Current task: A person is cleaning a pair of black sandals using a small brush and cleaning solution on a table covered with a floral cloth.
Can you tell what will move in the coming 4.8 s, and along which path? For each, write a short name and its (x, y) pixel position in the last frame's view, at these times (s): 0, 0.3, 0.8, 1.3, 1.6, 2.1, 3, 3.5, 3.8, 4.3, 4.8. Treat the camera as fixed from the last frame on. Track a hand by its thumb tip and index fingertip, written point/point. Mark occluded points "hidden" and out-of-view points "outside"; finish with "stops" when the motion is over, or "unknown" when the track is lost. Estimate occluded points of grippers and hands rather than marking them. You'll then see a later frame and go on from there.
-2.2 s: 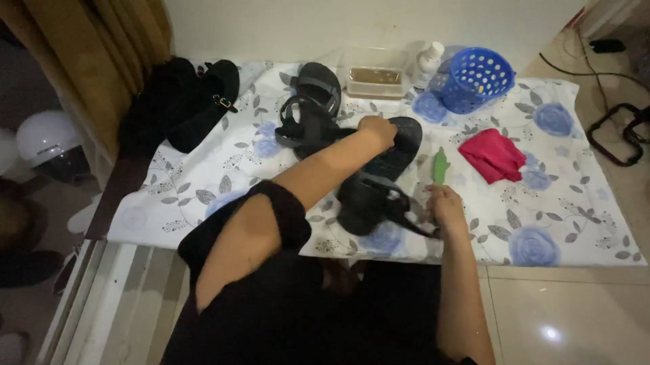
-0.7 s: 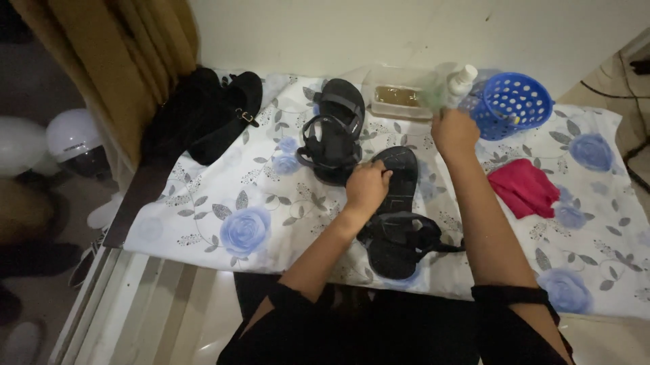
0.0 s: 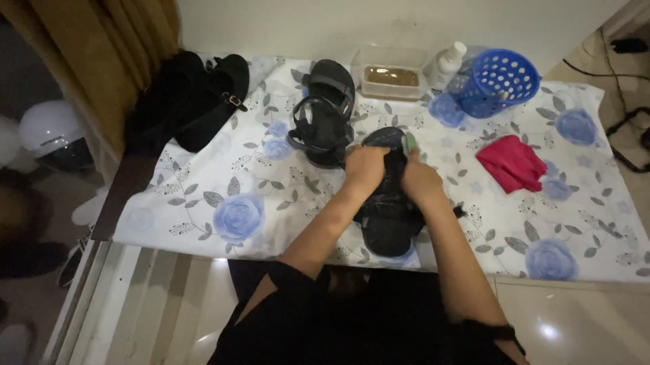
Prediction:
small green brush: (410, 148) (410, 166) (410, 155) (407, 142) (409, 159) (407, 148) (394, 144) (401, 141) (394, 173) (394, 138) (368, 152)
left hand: (381, 161)/(382, 159) (380, 160)/(385, 157) (381, 159)/(382, 158) (379, 161)/(384, 154) (376, 163)/(384, 154) (377, 161)/(382, 153) (375, 162)/(382, 155) (376, 164)/(381, 157) (376, 161)/(382, 157) (366, 173)/(360, 159) (373, 174)/(365, 165)
right hand: (411, 176)/(417, 150) (407, 196)/(417, 171) (413, 181)/(418, 153) (408, 168)/(411, 143) (411, 187)/(412, 160) (408, 168)/(409, 145) (400, 168)/(396, 147) (400, 164)/(401, 148) (402, 194)/(393, 187) (395, 159)/(394, 150) (382, 171)/(378, 167)

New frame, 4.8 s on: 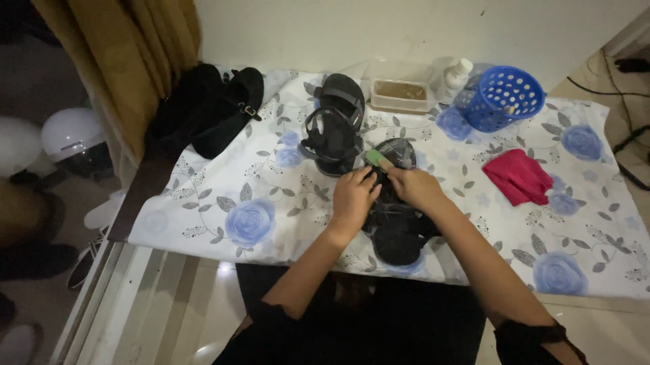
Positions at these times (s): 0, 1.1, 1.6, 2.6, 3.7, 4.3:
small green brush: (379, 161) (399, 165) (401, 164) (390, 161) (392, 152) (412, 142)
right hand: (392, 179)/(388, 176) (406, 180)/(404, 175) (414, 182)/(411, 178) (398, 181)/(401, 181) (391, 167)/(401, 170) (419, 159)/(416, 147)

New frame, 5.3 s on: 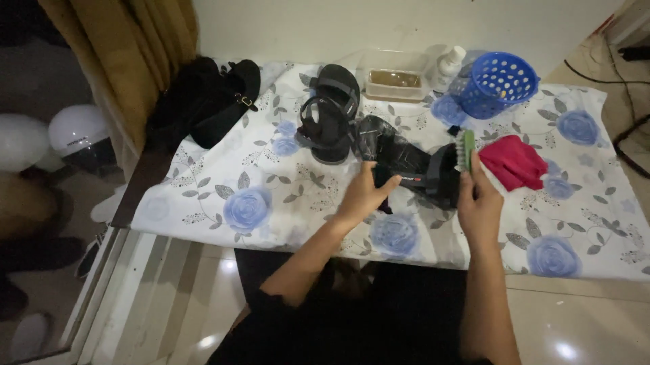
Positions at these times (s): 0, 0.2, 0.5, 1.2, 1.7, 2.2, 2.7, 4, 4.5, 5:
black strap sandal: (410, 165) (414, 165) (423, 162) (403, 162) (398, 164) (394, 165) (401, 167) (409, 163) (406, 162) (392, 155)
small green brush: (466, 154) (450, 172) (443, 192) (445, 185) (429, 92) (397, 81) (410, 77) (411, 205) (410, 198) (411, 184)
left hand: (402, 179)/(376, 167) (393, 195)/(397, 152) (416, 166)/(404, 159) (417, 177)/(407, 164) (404, 212)/(405, 195) (383, 184)/(386, 179) (392, 195)/(393, 180) (381, 200)/(397, 183) (395, 198)/(391, 190) (395, 176)/(391, 175)
right hand: (465, 174)/(472, 153) (452, 191)/(464, 170) (443, 211)/(449, 191) (444, 201)/(451, 190) (432, 110)/(438, 98) (410, 80)/(412, 84) (418, 85)/(418, 88) (395, 241)/(412, 213) (395, 231)/(415, 202) (400, 215)/(414, 188)

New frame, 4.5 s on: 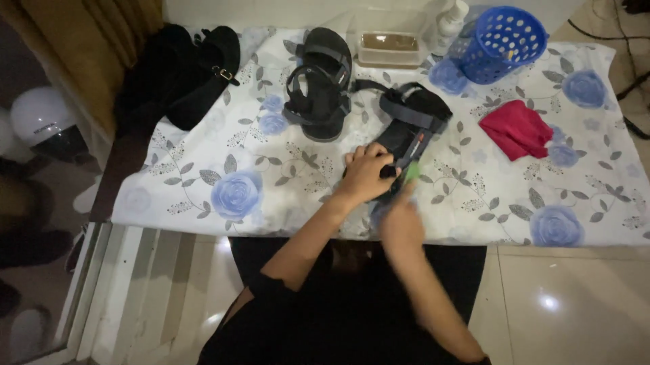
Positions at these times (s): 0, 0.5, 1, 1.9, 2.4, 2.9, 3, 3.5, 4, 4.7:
black strap sandal: (404, 137) (389, 129) stops
small green brush: (410, 176) (411, 161) (411, 163) (401, 147) (406, 140) (398, 165) (396, 186) (399, 176) (412, 166) (396, 187)
left hand: (393, 177)/(389, 169) (393, 153)/(389, 152) (389, 167)/(386, 151) (386, 162)/(381, 151) (386, 161)/(382, 149) (385, 161)/(381, 150) (385, 161)/(381, 152) (385, 164)/(382, 153) (385, 163)/(382, 150) (387, 158)/(381, 151)
right hand: (395, 213)/(415, 181) (400, 195)/(414, 166) (399, 199)/(411, 167) (391, 184)/(400, 148) (403, 182)/(404, 143) (397, 201)/(393, 167) (397, 227)/(394, 189) (396, 214)/(396, 185) (396, 198)/(405, 163) (383, 229)/(392, 188)

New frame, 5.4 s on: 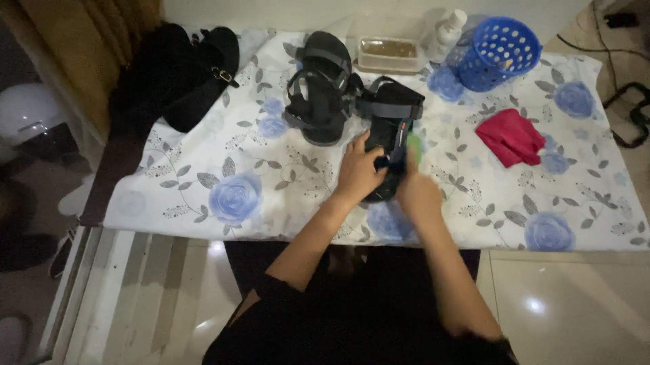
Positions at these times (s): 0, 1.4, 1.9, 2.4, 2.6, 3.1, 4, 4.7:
black strap sandal: (388, 135) (389, 134) (387, 135) (386, 135) (389, 136) (409, 144) (401, 156) (404, 154)
small green brush: (413, 152) (414, 148) (413, 147) (409, 164) (398, 202) (461, 191) (372, 195) (356, 157)
left hand: (385, 169)/(382, 155) (385, 169)/(382, 153) (384, 167)/(381, 152) (386, 165)/(381, 154) (386, 165)/(382, 156) (378, 158)/(394, 153) (340, 151)/(334, 137) (338, 152)/(330, 140)
right hand: (405, 183)/(406, 149) (406, 179)/(407, 148) (408, 176)/(404, 145) (400, 199)/(400, 167) (397, 243)/(395, 206) (466, 219)/(470, 190) (373, 234)/(371, 197) (354, 187)/(355, 158)

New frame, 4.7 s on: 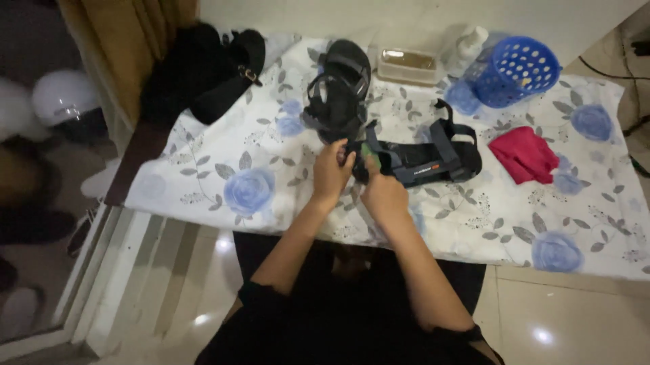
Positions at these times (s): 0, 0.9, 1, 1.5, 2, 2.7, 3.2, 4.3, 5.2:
black strap sandal: (416, 160) (430, 173) (435, 182) (403, 157) (403, 148) (404, 143) (404, 150) stops
small green brush: (370, 158) (507, 169) (506, 170) (470, 142) (422, 43) (440, 55) (433, 58) (426, 55) (426, 55)
left hand: (353, 153)/(346, 141) (434, 167)/(439, 173) (433, 163)/(442, 166) (387, 144)/(409, 131) (399, 152)/(401, 139) (376, 150)/(376, 120) (378, 156)/(378, 137) (375, 160)/(372, 147) (363, 154)/(361, 149)
right hand: (365, 187)/(369, 160) (505, 196)/(515, 169) (501, 201)/(512, 173) (470, 168)/(475, 145) (433, 54)/(434, 54) (444, 71)/(448, 59) (428, 58)/(444, 38) (399, 149)/(392, 157) (505, 226)/(512, 224)

